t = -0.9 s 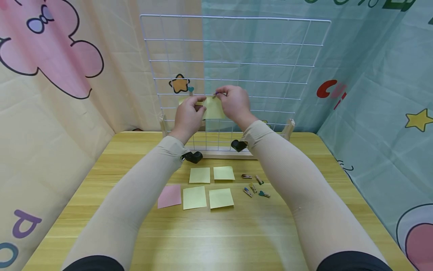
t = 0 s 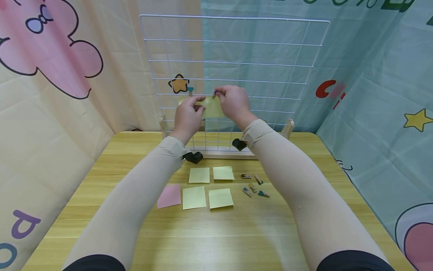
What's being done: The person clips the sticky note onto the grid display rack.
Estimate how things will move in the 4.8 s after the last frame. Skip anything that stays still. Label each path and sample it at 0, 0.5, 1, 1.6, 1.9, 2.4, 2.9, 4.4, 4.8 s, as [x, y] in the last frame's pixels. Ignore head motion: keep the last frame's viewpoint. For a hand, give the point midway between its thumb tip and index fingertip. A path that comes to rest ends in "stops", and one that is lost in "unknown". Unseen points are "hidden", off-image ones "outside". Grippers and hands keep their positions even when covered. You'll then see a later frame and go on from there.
left hand: [203, 102] [203, 102] [203, 102] [204, 102] [204, 102] [203, 102] [204, 102] [196, 112] [189, 117]
right hand: [213, 91] [212, 90] [213, 91] [212, 91] [212, 91] [212, 92] [213, 92] [234, 107] [244, 116]

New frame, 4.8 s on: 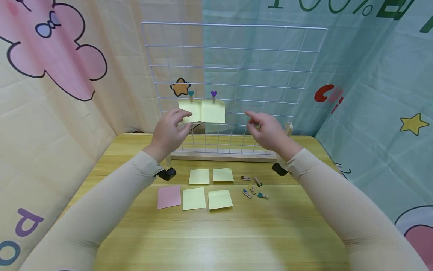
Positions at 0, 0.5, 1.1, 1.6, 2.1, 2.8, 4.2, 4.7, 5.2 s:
left hand: [190, 119] [183, 125] [181, 134] [182, 138] [183, 145] [184, 153] [189, 165] [189, 170] [190, 175]
right hand: [244, 118] [254, 128] [259, 136] [259, 142] [261, 148] [259, 155] [255, 168] [254, 173] [253, 177]

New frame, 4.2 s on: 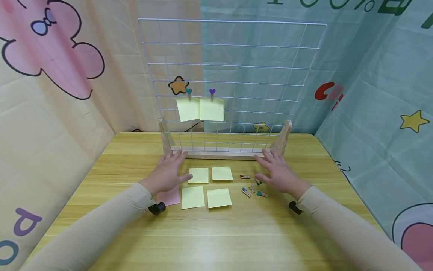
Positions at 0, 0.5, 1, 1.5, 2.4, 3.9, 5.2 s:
yellow sticky note: [198, 175] [198, 175] [198, 175] [198, 175] [198, 175] [200, 174] [199, 164]
left hand: [187, 164] [188, 169] [189, 174] [190, 176] [191, 175] [194, 169] [191, 156]
right hand: [254, 166] [253, 172] [252, 176] [252, 178] [254, 181] [260, 183] [257, 173]

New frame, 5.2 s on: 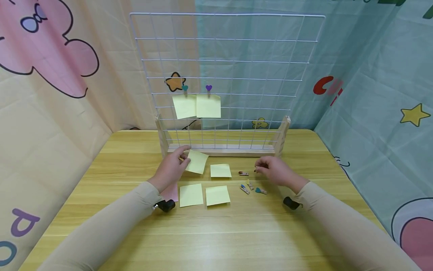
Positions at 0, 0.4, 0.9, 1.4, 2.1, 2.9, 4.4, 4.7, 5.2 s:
yellow sticky note: [196, 162] [199, 161] [201, 160] [205, 159] [211, 153] [222, 126] [231, 106] stops
dark green heart clothespin: [256, 170] [255, 165] [253, 162] [254, 158] [262, 152] [259, 133] [242, 96] [239, 93] [237, 93]
left hand: [189, 154] [191, 154] [193, 154] [196, 154] [201, 148] [210, 120] [218, 101] stops
right hand: [255, 170] [256, 167] [256, 163] [256, 161] [260, 154] [257, 132] [242, 93] [240, 91] [238, 89]

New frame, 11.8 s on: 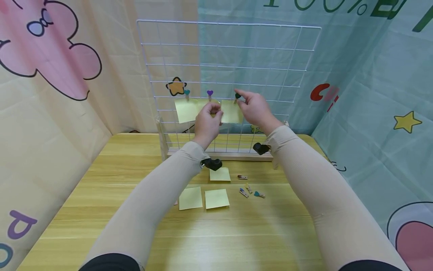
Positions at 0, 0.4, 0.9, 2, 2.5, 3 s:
left hand: [221, 109] [219, 111] [218, 118] [213, 140] [215, 146] [215, 153]
right hand: [234, 94] [237, 95] [244, 104] [246, 134] unknown

